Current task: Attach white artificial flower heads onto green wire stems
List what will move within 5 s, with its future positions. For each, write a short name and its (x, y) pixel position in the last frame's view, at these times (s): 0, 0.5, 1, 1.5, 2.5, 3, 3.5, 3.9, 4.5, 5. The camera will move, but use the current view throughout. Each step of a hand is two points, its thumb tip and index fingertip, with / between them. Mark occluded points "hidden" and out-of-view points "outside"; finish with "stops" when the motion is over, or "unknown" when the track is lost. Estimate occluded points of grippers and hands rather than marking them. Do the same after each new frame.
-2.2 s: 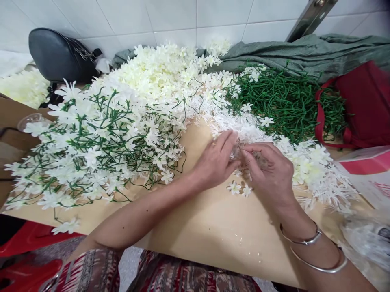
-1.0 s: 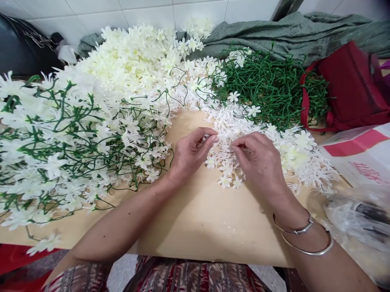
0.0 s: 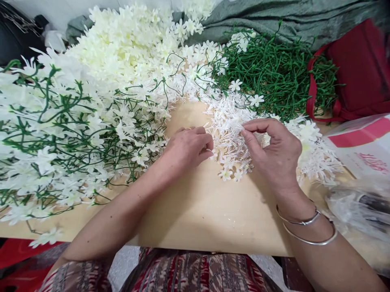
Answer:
white artificial flower head: (213, 153) (220, 131) (216, 133) (219, 133) (223, 128) (228, 132) (229, 133) (235, 133) stops
left hand: (209, 152)/(207, 151) (218, 133)/(210, 136) (221, 129)/(214, 127) (221, 132)/(215, 130) (224, 134)/(219, 127) (234, 134)/(223, 137) (239, 137)/(227, 139) (242, 139)/(231, 140) (239, 139)/(235, 141) (228, 134)/(227, 133)
right hand: (245, 131)/(244, 134) (243, 132)/(241, 131) (237, 134)/(241, 134) (237, 134)/(241, 136) (233, 139)/(235, 135) (233, 138)/(232, 140) (234, 138)/(231, 140) (233, 139)/(238, 141) (232, 136)/(238, 131) (235, 133)/(242, 135)

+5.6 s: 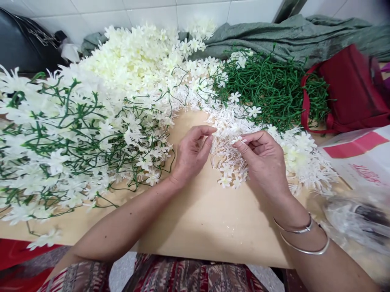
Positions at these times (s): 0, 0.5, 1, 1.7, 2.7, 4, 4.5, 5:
white artificial flower head: (238, 140) (236, 142) (244, 138) (230, 148) (238, 137) (231, 151) (229, 151) (226, 152)
forked green wire stem: hidden hidden hidden hidden (226, 89) (219, 159) (218, 159) (217, 162)
left hand: (210, 137)/(215, 134) (217, 143)/(222, 141) (204, 133)/(211, 129) (225, 141)/(227, 130) (216, 82)/(216, 85) (224, 150)/(222, 153) (225, 151)/(222, 155) (224, 153)/(219, 157)
right hand: (233, 141)/(242, 144) (231, 143)/(241, 145) (240, 141)/(249, 144) (227, 149)/(234, 151) (236, 139)/(242, 141) (226, 151)/(230, 151) (224, 151)/(228, 152) (218, 153)/(225, 155)

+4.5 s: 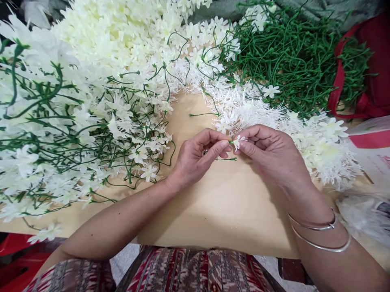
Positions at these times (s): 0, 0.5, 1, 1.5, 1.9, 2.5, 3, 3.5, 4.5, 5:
white artificial flower head: (238, 143) (234, 144) (234, 143) (239, 139) (237, 144) (233, 145) (246, 157) (246, 172) stops
forked green wire stem: (224, 152) (223, 154) (225, 157) (227, 152) (225, 154) (224, 155) (229, 172) (224, 175) stops
left hand: (234, 143)/(229, 146) (232, 144)/(225, 149) (235, 145)/(226, 151) (235, 144)/(230, 144) (234, 146)/(229, 152) (231, 148)/(227, 155) (238, 161)/(234, 166) (233, 153)/(231, 153) (218, 123)/(215, 126) (224, 119)/(215, 123)
right hand: (233, 142)/(237, 143) (225, 145)/(232, 146) (227, 145)/(235, 146) (232, 141)/(238, 142) (231, 144)/(236, 144) (226, 149)/(235, 149) (250, 130)/(254, 131) (256, 126)/(253, 133) (268, 122)/(263, 115) (261, 128)/(263, 132)

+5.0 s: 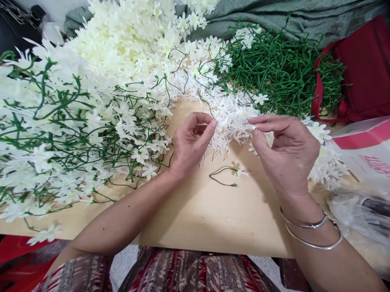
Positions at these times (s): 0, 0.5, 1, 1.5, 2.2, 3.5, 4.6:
white artificial flower head: (241, 171) (241, 171) (241, 171) (241, 171) (241, 171) (241, 171) (238, 158)
white artificial flower head: (221, 122) (227, 130) (231, 131) (239, 137) (236, 134) (261, 124) (237, 141)
forked green wire stem: (220, 175) (220, 175) (220, 175) (220, 175) (220, 175) (239, 182) (220, 150)
left hand: (218, 122)/(211, 127) (229, 131)/(223, 129) (231, 135)/(227, 131) (237, 143)/(237, 140) (230, 140)/(233, 139) (241, 192)/(233, 186) (234, 144)/(232, 142)
right hand: (252, 130)/(253, 133) (232, 139)/(233, 143) (234, 139)/(239, 144) (235, 139)/(237, 143) (234, 138)/(238, 141) (254, 126)/(268, 121) (236, 142)/(243, 137)

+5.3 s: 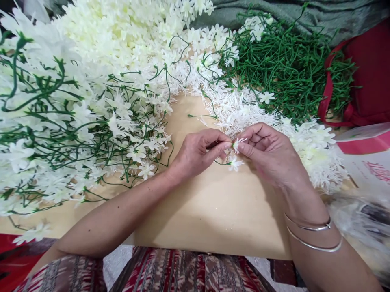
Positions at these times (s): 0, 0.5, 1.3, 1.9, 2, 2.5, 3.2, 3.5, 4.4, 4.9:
white artificial flower head: (235, 164) (234, 161) (239, 160) (235, 163) (240, 165) (236, 212) (233, 210) stops
white artificial flower head: (238, 144) (236, 143) (239, 143) (236, 143) (240, 143) (245, 201) (241, 201) stops
forked green wire stem: (221, 156) (221, 154) (224, 155) (222, 157) (225, 159) (231, 196) (223, 188) stops
forked green wire stem: (209, 111) (209, 111) (209, 111) (209, 111) (209, 111) (209, 111) (209, 111) (209, 111) (239, 106) (244, 133)
left hand: (240, 146)/(231, 151) (235, 144)/(230, 150) (232, 143)/(231, 149) (230, 143)/(230, 151) (233, 146)/(232, 152) (248, 202)/(237, 186) (231, 130)/(234, 129) (203, 115)/(204, 116) (219, 116)/(224, 117) (230, 119)/(239, 121)
right hand: (233, 145)/(241, 141) (228, 143)/(239, 141) (236, 144)/(238, 140) (230, 143)/(235, 144) (235, 143)/(238, 142) (255, 136)/(252, 135) (267, 127)/(265, 130) (231, 149)/(228, 153) (247, 110)/(250, 116) (282, 110)/(287, 113)

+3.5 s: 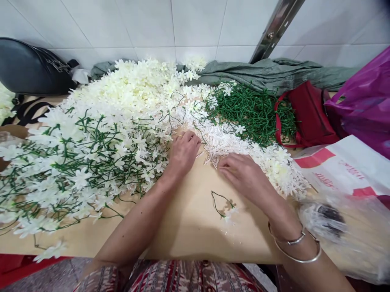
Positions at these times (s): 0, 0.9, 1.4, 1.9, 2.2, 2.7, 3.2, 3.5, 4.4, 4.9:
white artificial flower head: (239, 129) (239, 129) (239, 129) (241, 134) (241, 138) (243, 145) (245, 148) (247, 150) (249, 149) (259, 148)
forked green wire stem: (200, 136) (219, 141) (223, 157) stops
left hand: (199, 142)/(200, 142) (208, 145)/(212, 146) (217, 146)/(223, 147) (237, 126)/(240, 126) (241, 124)/(243, 127) (246, 143)/(239, 142) (244, 149)/(244, 152) (247, 150)/(246, 152) (245, 149)/(248, 150) (218, 158)/(218, 156)
right hand: (220, 167)/(218, 171) (228, 140)/(231, 144) (249, 140)/(253, 142) (242, 152)/(238, 153) (251, 148)/(248, 146) (248, 150)/(257, 149) (246, 149)/(255, 144) (248, 149)/(248, 150) (248, 149)/(251, 148) (254, 148)/(257, 151)

